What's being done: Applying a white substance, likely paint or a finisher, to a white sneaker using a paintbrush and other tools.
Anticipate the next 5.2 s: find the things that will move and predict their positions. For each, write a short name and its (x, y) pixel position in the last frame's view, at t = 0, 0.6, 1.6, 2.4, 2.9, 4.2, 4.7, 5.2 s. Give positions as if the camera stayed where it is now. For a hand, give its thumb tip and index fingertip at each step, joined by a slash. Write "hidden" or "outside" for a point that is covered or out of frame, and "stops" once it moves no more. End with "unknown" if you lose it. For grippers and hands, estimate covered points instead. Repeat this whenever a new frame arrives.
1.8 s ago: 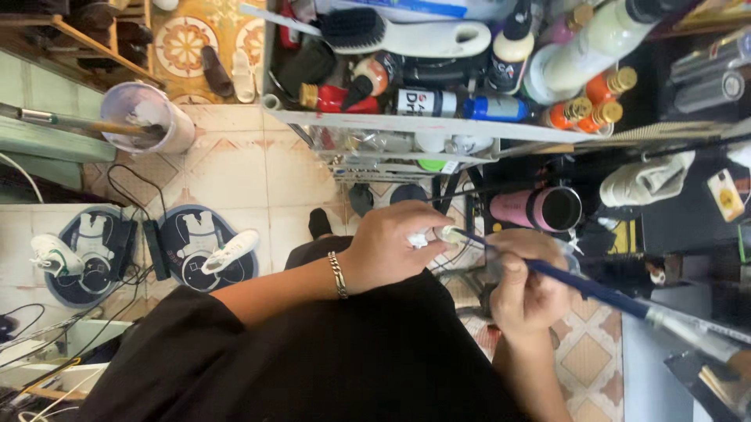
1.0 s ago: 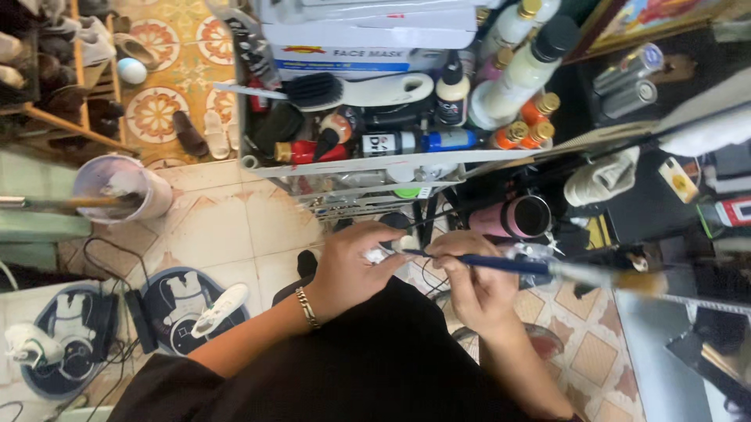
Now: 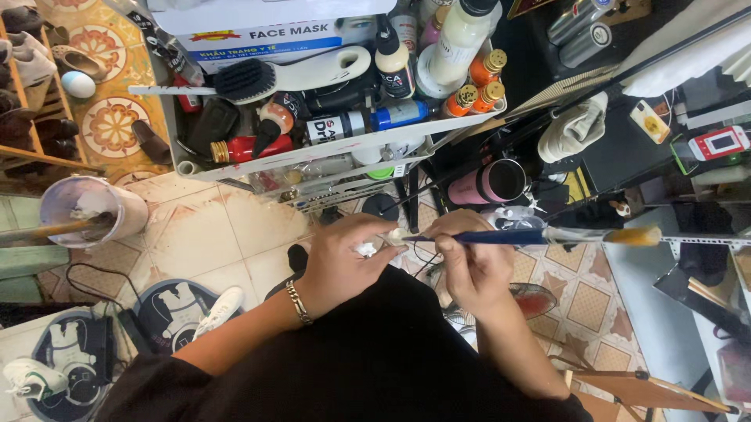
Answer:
blue-handled paintbrush: (526, 237) (522, 264) (527, 223) (547, 220) (530, 225) (495, 219) (493, 224) (409, 200)
small cup of white paint: (398, 236) (395, 238) (384, 233) (400, 221) (377, 161) hidden hidden hidden
crumpled white tissue: (366, 249) (367, 249) (354, 251) (366, 236) (357, 168) (413, 208) (399, 216) (277, 241)
left hand: (399, 243)/(397, 226) (401, 245)/(399, 226) (387, 241)/(382, 223) (403, 228)/(400, 206) (375, 165)/(363, 164) (408, 221)/(419, 187) (405, 221)/(407, 199) (298, 242)/(291, 232)
right hand: (438, 238)/(430, 240) (435, 242)/(430, 245) (475, 222)/(462, 226) (523, 220)/(516, 209) (541, 224)/(530, 212) (489, 217)/(482, 212) (474, 221)/(470, 217) (490, 134)/(515, 112)

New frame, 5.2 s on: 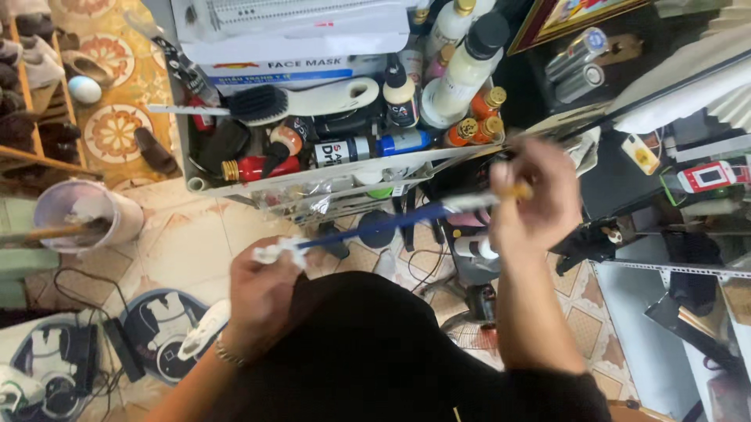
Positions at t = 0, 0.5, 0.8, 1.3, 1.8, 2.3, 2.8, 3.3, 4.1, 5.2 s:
blue-handled paintbrush: (408, 218) (289, 200) (327, 271) (351, 314) (296, 330) (328, 289) (479, 277) (640, 282) (637, 173) (568, 280)
crumpled white tissue: (279, 252) (205, 267) (208, 281) (224, 305) (174, 370) (212, 316) (366, 267) (422, 254) (371, 273) hidden
large cream bottle with black cap: (465, 73) (537, 66) (546, 163) (353, 222) hidden hidden hidden hidden hidden hidden
white laceless sneaker: (583, 150) (583, 150) (583, 150) (583, 150) (583, 150) (583, 150) (583, 150) (583, 150) (583, 150) (408, 283)
left hand: (299, 254)/(293, 244) (214, 267)/(207, 263) (213, 285)/(216, 281) (241, 312)/(234, 301) (192, 368)/(187, 357) (234, 316)/(230, 308) (375, 272)/(372, 258) (432, 260)/(435, 245) (381, 272)/(383, 275) (435, 267)/(426, 200)
right hand: (488, 161)/(512, 142) (521, 84)/(608, 33) (547, 170)/(595, 153) (341, 231)/(350, 212) (295, 219)/(302, 222) (295, 223)/(318, 237) (462, 269)/(439, 283) (630, 270)/(631, 258) (608, 181)/(604, 190) (557, 297)/(553, 287)

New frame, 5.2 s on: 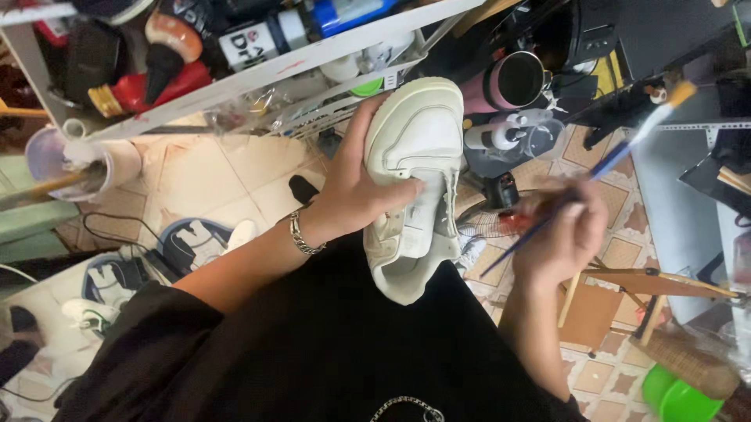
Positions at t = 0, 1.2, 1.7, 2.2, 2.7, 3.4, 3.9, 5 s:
blue-handled paintbrush: (593, 176) (432, 81) (423, 70) (435, 60) (450, 74) (526, 167) (576, 150) (563, 87)
white laceless sneaker: (413, 188) (326, 208) (324, 208) (328, 205) (364, 178) (425, 170) (416, 166) (425, 175)
left hand: (417, 188)/(398, 99) (264, 220)/(200, 177) (261, 222)/(195, 179) (260, 216)/(197, 173) (290, 178)/(247, 147) (379, 186)/(334, 124) (380, 181)/(332, 123) (375, 213)/(340, 125)
right hand: (577, 198)/(573, 187) (376, 72)/(384, 66) (359, 65)/(364, 60) (359, 61)/(369, 53) (456, 62)/(451, 76) (509, 157)/(523, 155) (589, 154)/(593, 141) (570, 110)/(580, 85)

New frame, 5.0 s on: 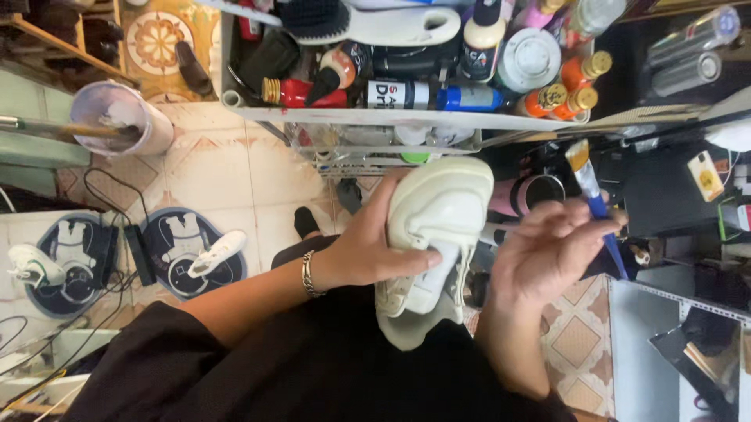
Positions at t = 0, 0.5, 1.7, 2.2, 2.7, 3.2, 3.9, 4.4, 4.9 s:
blue-handled paintbrush: (601, 213) (558, 164) (546, 202) (538, 183) (559, 297) (554, 307) (565, 310) (559, 334) (578, 315)
white laceless sneaker: (433, 250) (431, 260) (416, 273) (425, 256) (421, 234) (428, 237) (433, 235) stops
left hand: (432, 255)/(422, 177) (433, 274)/(431, 171) (375, 195)/(378, 134) (416, 284)/(411, 168) (424, 247)/(397, 166) (434, 253)/(409, 171) (437, 253)/(413, 171) stops
right hand: (602, 233)/(615, 217) (563, 169)/(568, 160) (511, 195)/(536, 194) (535, 185)/(549, 184) (527, 282)/(550, 286) (520, 283)/(540, 285) (513, 296)/(533, 300) (526, 296)/(551, 309) (553, 288)/(575, 297)

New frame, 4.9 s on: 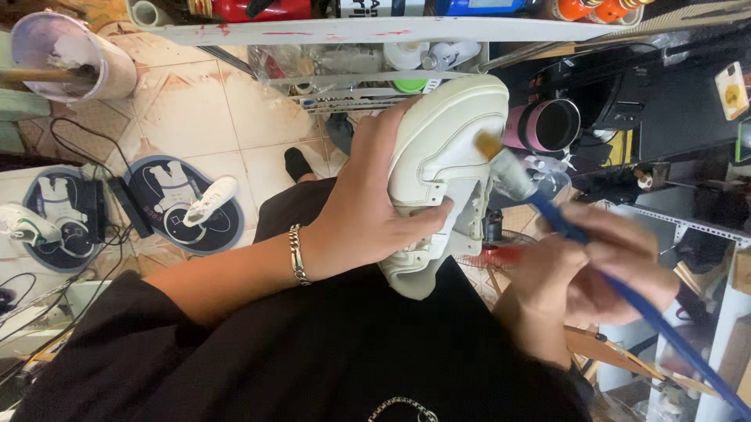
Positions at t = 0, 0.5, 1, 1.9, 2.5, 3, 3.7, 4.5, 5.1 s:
blue-handled paintbrush: (610, 275) (592, 280) (607, 273) (594, 244) (595, 235) (641, 237) (589, 192) (654, 172) (569, 137)
white laceless sneaker: (442, 185) (442, 187) (443, 187) (424, 174) (421, 175) (433, 178) (488, 184) (500, 190) (462, 211)
left hand: (447, 207)/(416, 102) (446, 211)/(417, 108) (446, 210)/(417, 107) (431, 183)/(406, 100) (430, 182)/(405, 97) (441, 183)/(423, 94) (522, 181)/(493, 96) (517, 215)/(495, 131) (469, 236)/(434, 164)
right hand: (583, 247)/(607, 253) (536, 255)/(571, 268) (599, 240)/(620, 252) (540, 200)/(564, 200) (558, 202)/(580, 203) (613, 205)/(625, 210) (539, 200)/(547, 202) (610, 199)/(580, 192) (557, 157)/(528, 144)

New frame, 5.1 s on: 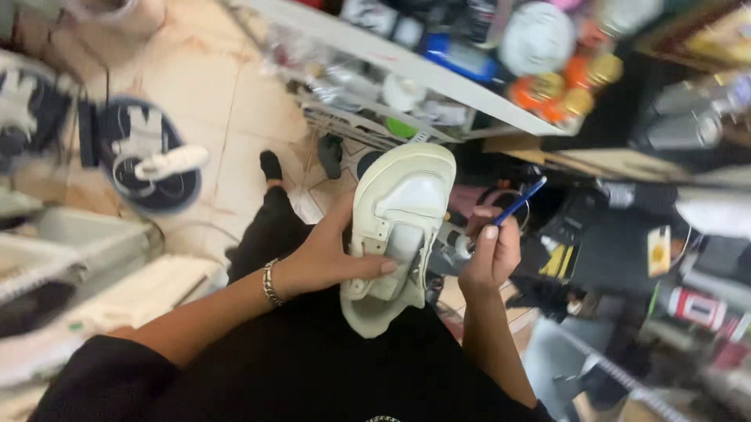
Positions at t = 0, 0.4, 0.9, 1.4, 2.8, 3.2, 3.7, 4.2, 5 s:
blue-handled paintbrush: (507, 213) (344, 150) (46, 235) outside outside outside outside outside outside
white laceless sneaker: (397, 237) (260, 229) (12, 286) outside outside outside outside outside outside
left hand: (393, 260)/(389, 188) (258, 253)/(242, 193) (10, 310)/outside outside outside outside outside outside outside
right hand: (492, 225)/(474, 208) (347, 183)/(337, 154) (124, 209)/(85, 191) outside outside outside outside outside outside

